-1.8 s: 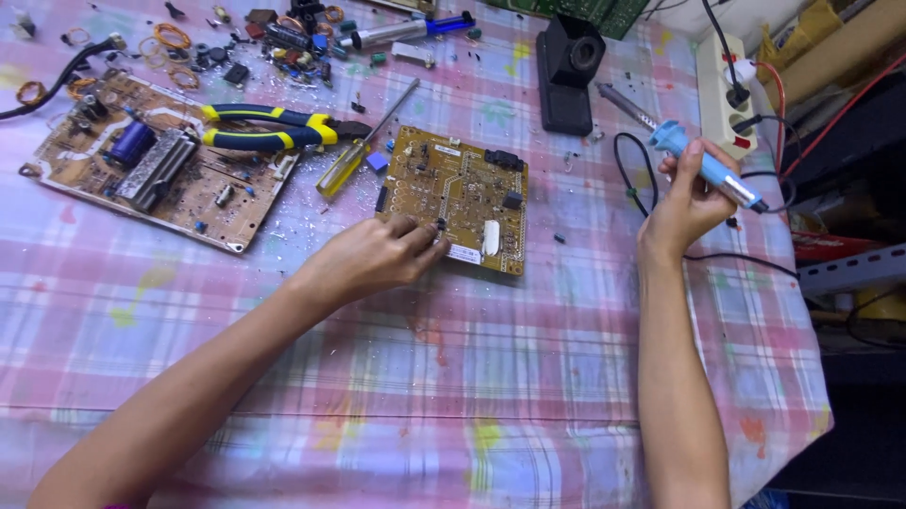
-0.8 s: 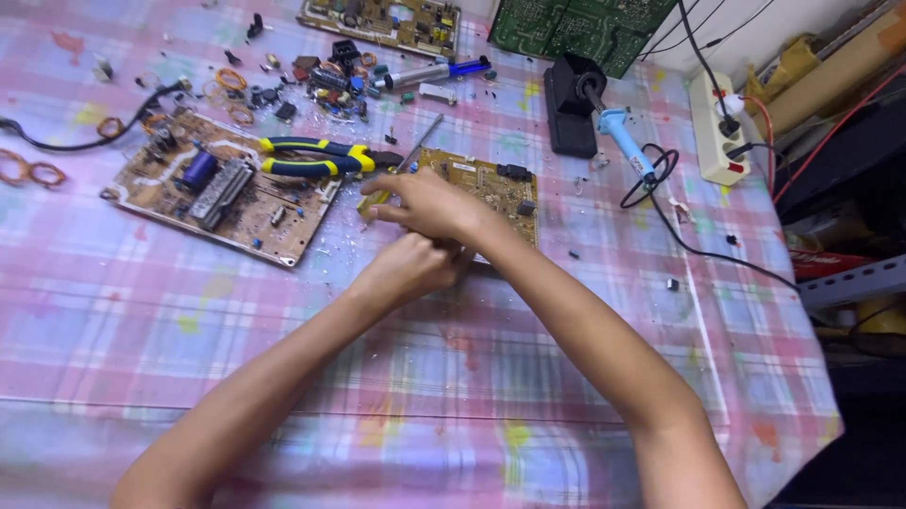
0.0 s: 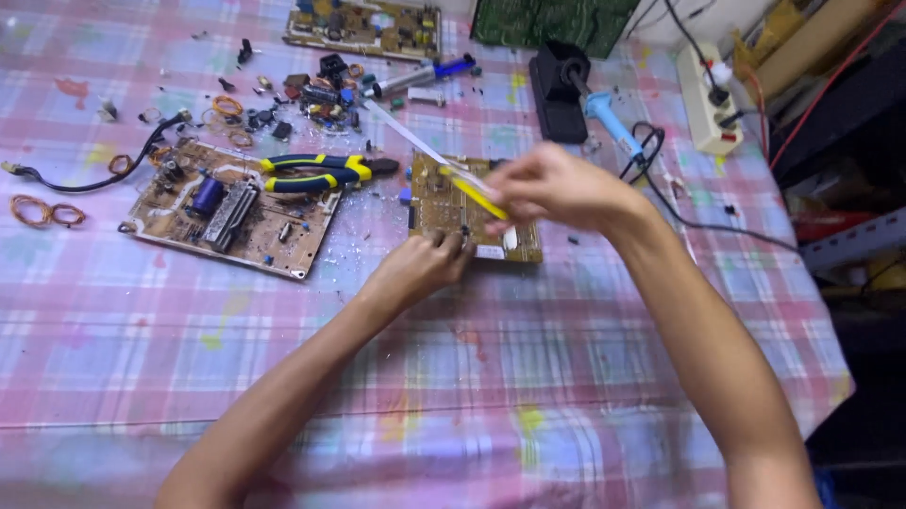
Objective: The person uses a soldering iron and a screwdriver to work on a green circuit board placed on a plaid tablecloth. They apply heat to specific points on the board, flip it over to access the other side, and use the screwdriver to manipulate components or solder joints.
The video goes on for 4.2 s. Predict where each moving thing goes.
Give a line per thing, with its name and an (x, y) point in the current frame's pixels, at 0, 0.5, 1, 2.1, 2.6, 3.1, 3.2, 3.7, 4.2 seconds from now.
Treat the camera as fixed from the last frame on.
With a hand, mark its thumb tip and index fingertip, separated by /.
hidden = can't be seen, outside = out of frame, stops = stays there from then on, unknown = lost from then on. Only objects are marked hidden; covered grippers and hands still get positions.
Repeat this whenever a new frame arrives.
yellow-handled screwdriver: (444, 168) (599, 213) (592, 192) (601, 190) (589, 207) (586, 215) stops
right hand: (490, 201)/(474, 198) (611, 231)/(602, 209) (606, 200)/(601, 186) (620, 186)/(645, 212) (609, 201)/(594, 222) (600, 222)/(594, 222) (596, 216)/(603, 248) (595, 213)/(595, 236) (602, 212)/(590, 234)

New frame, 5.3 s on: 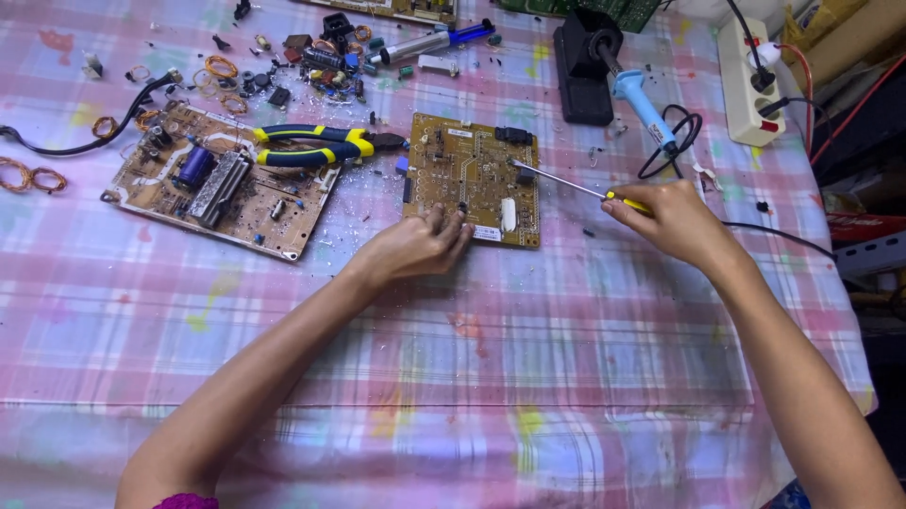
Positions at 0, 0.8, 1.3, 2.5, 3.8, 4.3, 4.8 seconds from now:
right hand: (608, 207)/(605, 199) (613, 202)/(615, 182) (610, 200)/(608, 192) (599, 209)/(593, 206) (591, 203)/(591, 217) (593, 202)/(590, 194) (604, 202)/(594, 195)

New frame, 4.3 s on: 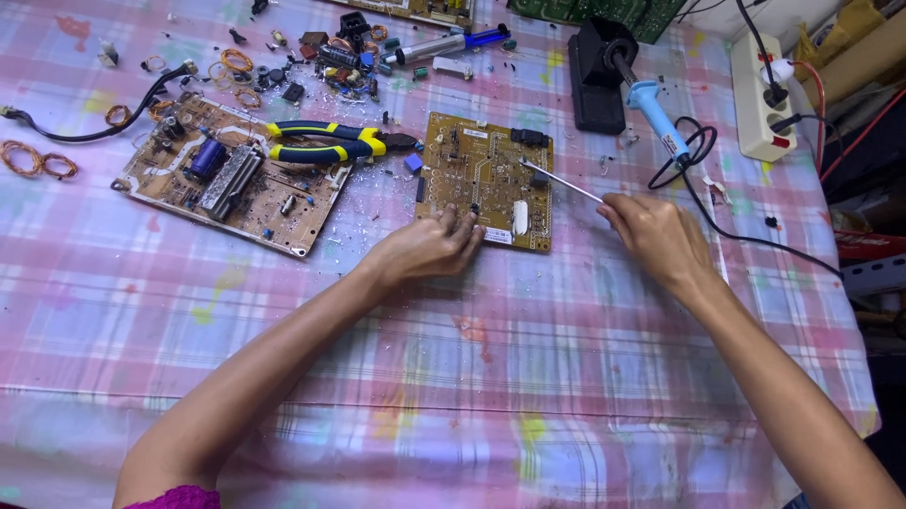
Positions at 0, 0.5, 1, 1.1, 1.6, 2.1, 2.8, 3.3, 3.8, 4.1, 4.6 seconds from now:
yellow-handled screwdriver: (597, 201) (598, 200) (595, 198) (594, 200) (595, 197) (604, 209) (626, 199) (615, 184) (615, 196) (620, 194) (588, 225)
green and tan circuit board: (486, 181) (488, 184) (488, 185) (489, 186) (489, 186) (491, 184) (490, 185) (482, 99) (414, 73) (463, 105) (408, 81)
left hand: (452, 241)/(479, 232) (452, 243)/(477, 233) (456, 243)/(481, 235) (456, 243)/(481, 234) (458, 243)/(484, 233) (458, 243)/(482, 235) (452, 231)/(488, 223) (389, 139)/(412, 122) (357, 117)/(345, 93) (394, 143)/(385, 123) (355, 117)/(343, 98)
right hand: (605, 210)/(602, 203) (616, 211)/(607, 203) (624, 210)/(602, 194) (618, 211)/(600, 195) (603, 204)/(601, 205) (610, 198)/(599, 214) (632, 206)/(635, 203) (619, 197)/(615, 194) (622, 212)/(617, 208) (628, 213)/(621, 211) (590, 242)/(582, 218)

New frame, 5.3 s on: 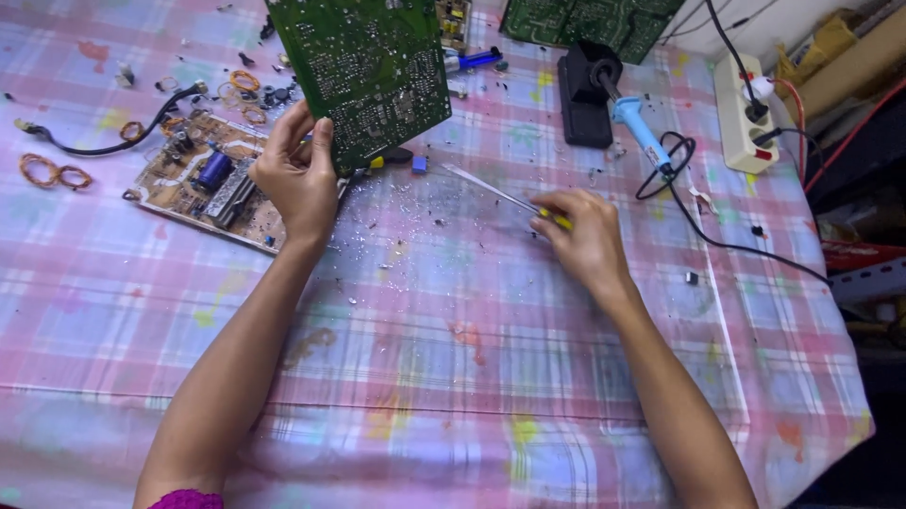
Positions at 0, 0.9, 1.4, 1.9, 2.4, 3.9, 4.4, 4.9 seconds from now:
yellow-handled screwdriver: (527, 206) (514, 295) (559, 159) (586, 170) (552, 180) (525, 182) (529, 183) (635, 156)
green and tan circuit board: (365, 71) (378, 87) (408, 81) (477, 192) (482, 197) (483, 197) (482, 198) (488, 173)
left hand: (321, 118)/(310, 97) (340, 126)/(325, 103) (352, 136)/(348, 118) (452, 223)/(469, 221) (447, 242)/(470, 240) (450, 248)/(473, 243) (448, 247)/(472, 243) (452, 202)/(468, 194)
right hand: (530, 222)/(529, 203) (512, 305)/(517, 302) (557, 179)/(561, 155) (588, 187)/(589, 164) (570, 200)/(559, 184) (554, 198)/(529, 186) (548, 195)/(536, 185) (621, 176)/(639, 153)

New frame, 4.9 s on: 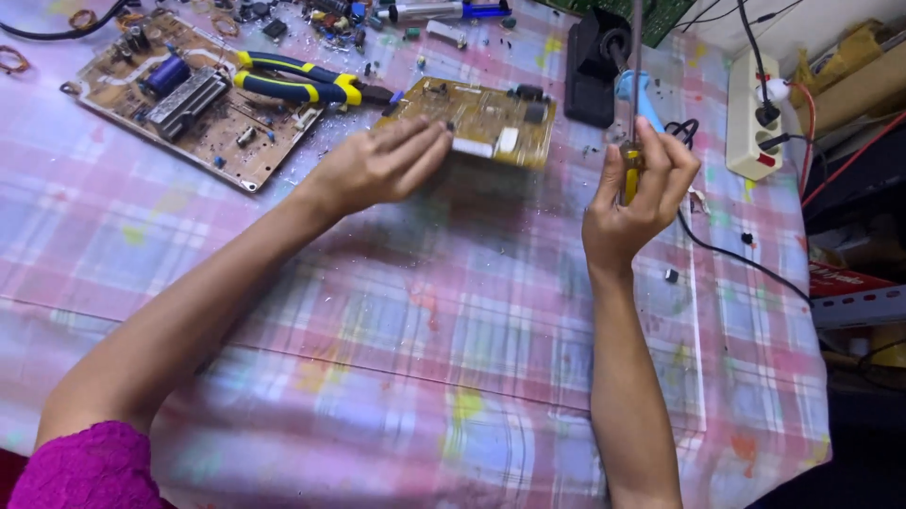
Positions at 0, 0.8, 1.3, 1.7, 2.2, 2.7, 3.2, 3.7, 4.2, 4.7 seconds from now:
yellow-handled screwdriver: (634, 120) (599, 136) (570, 142) (557, 146) (560, 168) (559, 167) (559, 166) (557, 150) (537, 151) (515, 154)
green and tan circuit board: (474, 123) (475, 91) (470, 116) (465, 114) (459, 109) (459, 112) (462, 118) (461, 122) (467, 121) (465, 111)
left hand: (431, 150)/(448, 143) (410, 85)/(408, 69) (413, 115)/(405, 101) (408, 101)/(410, 88) (403, 98)/(404, 83) (402, 100)/(403, 86) (407, 105)/(405, 91) (413, 109)/(410, 102) (419, 122)/(407, 136) (479, 172)/(511, 147)
right hand: (617, 142)/(639, 116) (593, 148)/(605, 121) (574, 161)/(579, 138) (560, 165)/(567, 144) (570, 181)/(566, 163) (569, 180)/(565, 162) (568, 179)/(565, 162) (556, 170)/(565, 150) (541, 171)/(547, 153) (517, 178)/(529, 173)

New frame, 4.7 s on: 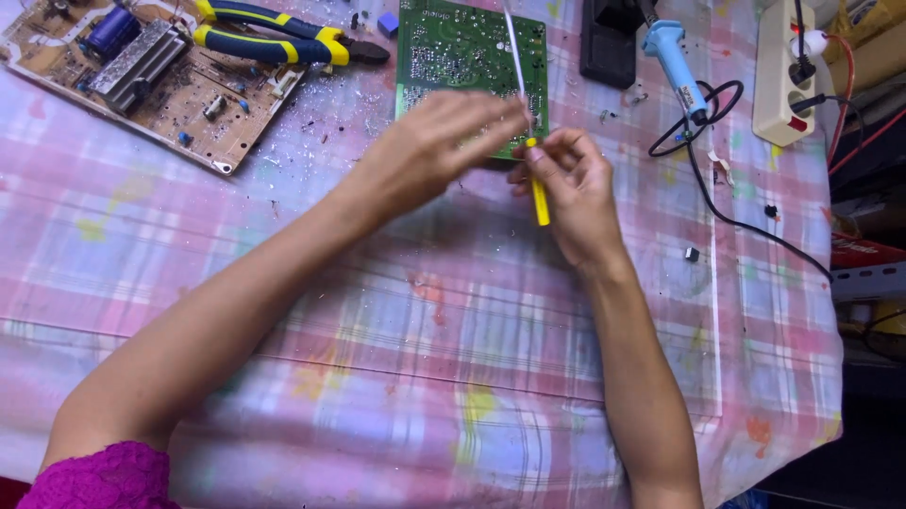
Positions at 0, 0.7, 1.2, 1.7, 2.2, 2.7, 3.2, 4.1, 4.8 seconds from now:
light blue soldering iron: (664, 42) (664, 42) (691, 56) (665, 126) (645, 136) (652, 132) (634, 132) (619, 127) (621, 127)
yellow-handled screwdriver: (528, 124) (433, 82) (370, 31) (408, 59) (441, 97) (447, 105) (445, 101) (446, 103) (447, 116)
left hand: (485, 146)/(525, 117) (473, 92)/(456, 66) (403, 23)/outside (426, 48)/(420, 29) (470, 114)/(442, 86) (466, 118)/(444, 86) (461, 113)/(440, 86) (476, 118)/(448, 95) (476, 126)/(446, 112)
right hand: (530, 153)/(543, 147) (646, 104)/(671, 95) (712, 76)/(725, 65) (770, 122)/(732, 134) (745, 120)/(711, 133) (755, 121)/(722, 133) (729, 117)/(700, 129) (708, 119)/(682, 123) (691, 122)/(678, 123)

